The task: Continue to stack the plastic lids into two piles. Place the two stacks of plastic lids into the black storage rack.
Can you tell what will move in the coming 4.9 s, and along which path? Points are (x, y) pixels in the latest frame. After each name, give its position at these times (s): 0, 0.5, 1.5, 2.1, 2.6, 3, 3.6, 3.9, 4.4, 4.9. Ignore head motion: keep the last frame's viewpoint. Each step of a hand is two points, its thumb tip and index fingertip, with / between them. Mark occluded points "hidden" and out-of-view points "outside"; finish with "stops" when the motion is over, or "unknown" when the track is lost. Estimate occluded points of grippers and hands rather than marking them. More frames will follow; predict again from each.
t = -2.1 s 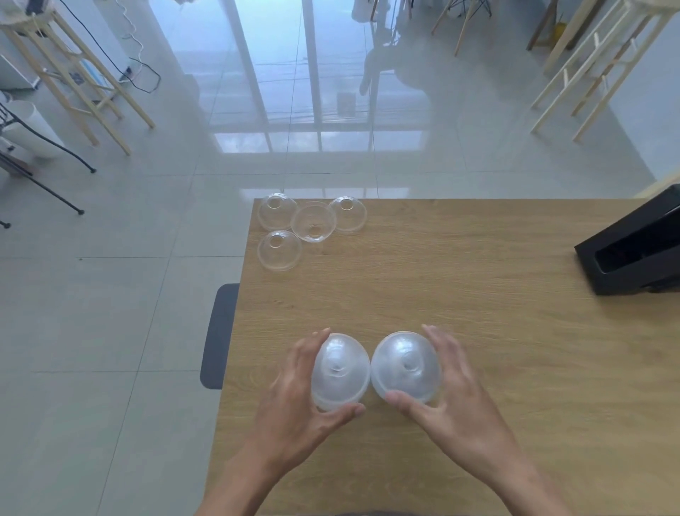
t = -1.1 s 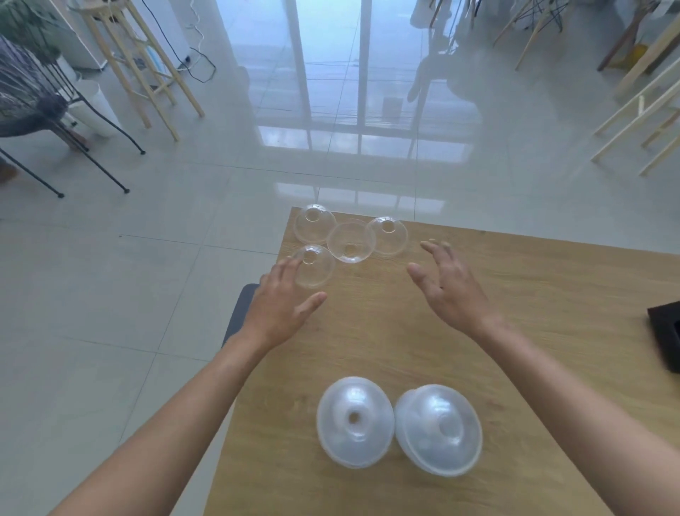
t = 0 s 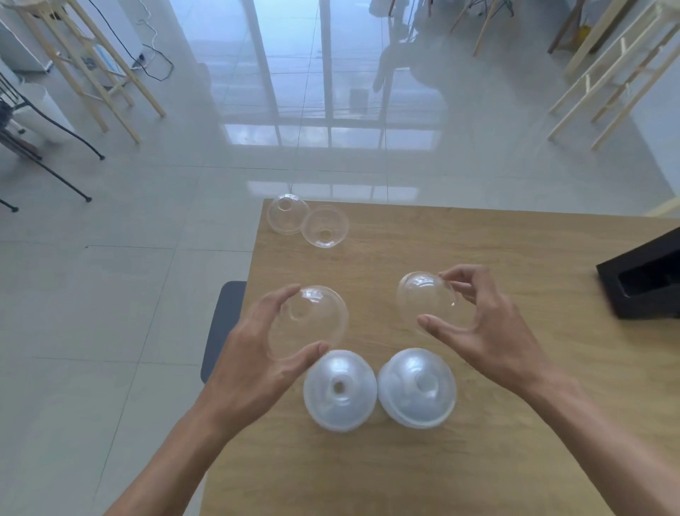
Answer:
stack of clear dome lids: (416, 388) (416, 388) (416, 388) (416, 388) (416, 388) (414, 395) (457, 419) (470, 429) (465, 418) (444, 392)
stack of clear dome lids: (340, 390) (340, 390) (340, 390) (340, 390) (340, 390) (346, 370) (338, 356) (318, 349) stops
clear plastic dome lid: (309, 322) (344, 390) hidden hidden hidden hidden hidden hidden hidden hidden
clear plastic dome lid: (428, 302) (420, 388) hidden hidden hidden hidden hidden hidden hidden hidden
clear plastic dome lid: (288, 213) (288, 213) (293, 212) (305, 279) (347, 400) hidden hidden hidden hidden hidden
clear plastic dome lid: (325, 228) (325, 228) (321, 225) (409, 275) (425, 385) hidden hidden hidden hidden hidden
left hand: (326, 349)/(299, 287) (359, 427)/(339, 359) (297, 231)/(290, 192) (316, 297)/(307, 250) (364, 431)/(352, 357) (361, 418)/(347, 341) (400, 422)/(374, 353) (488, 464)/(418, 366) (505, 456)/(417, 353) (478, 409)/(417, 340)
right hand: (421, 325)/(444, 280) (410, 418)/(418, 351) (334, 245)/(323, 238) (439, 281)/(434, 264) (471, 381)/(467, 362) (389, 415)/(432, 343) (438, 461)/(495, 363) (440, 463)/(473, 375) (415, 420)/(450, 371) (396, 407)/(440, 348)

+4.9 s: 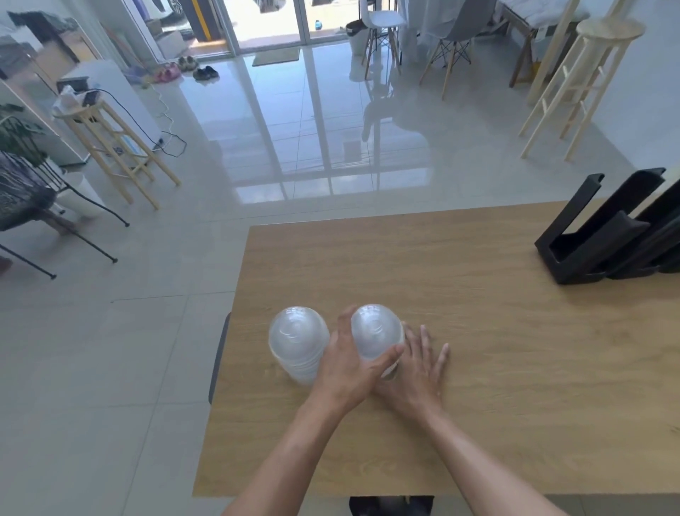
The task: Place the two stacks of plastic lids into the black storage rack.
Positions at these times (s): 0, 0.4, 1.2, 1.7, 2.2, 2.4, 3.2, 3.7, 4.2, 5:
stack of clear dome lids: (377, 338) (382, 354) (403, 377) (447, 327) (599, 148) (667, 112) (624, 202) (596, 234) (612, 232) (598, 233)
left hand: (404, 348)/(358, 304) (403, 354)/(359, 316) (423, 384)/(378, 330) (471, 338)/(436, 282) (672, 127)/(611, 70) outside outside/(650, 141) (644, 222)/(607, 196) (632, 231)/(622, 199) (597, 176)/(555, 149)
right hand: (360, 376)/(399, 327) (378, 393)/(409, 352) (430, 409)/(426, 403) (473, 370)/(477, 366) (616, 208)/(623, 205) (673, 179)/outside (624, 249)/(629, 247) (596, 271)/(598, 269) (598, 271)/(600, 285) (538, 317)/(553, 295)

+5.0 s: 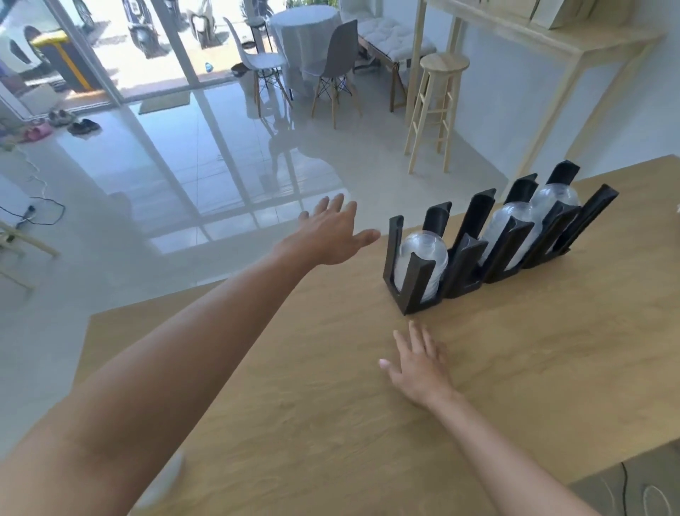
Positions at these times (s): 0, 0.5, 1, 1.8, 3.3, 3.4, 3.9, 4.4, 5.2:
stack of clear dome lids: (161, 479) (161, 479) (161, 479) (154, 448) (160, 439) (167, 432) (216, 310) (351, 147) (486, 192)
left hand: (376, 228)/(350, 203) (177, 305)/(162, 265) (103, 465)/(95, 395) (93, 468)/(84, 415) (95, 450)/(82, 406) (107, 444)/(85, 399) (186, 311)/(143, 275) (374, 124)/(324, 81) (517, 176)/(494, 134)
right hand: (382, 357)/(398, 328) (283, 430)/(308, 382) (159, 505)/(196, 422) (140, 503)/(177, 430) (191, 458)/(186, 455) (197, 453)/(191, 450) (256, 344)/(255, 342) (388, 204)/(388, 201) (497, 240)/(496, 234)

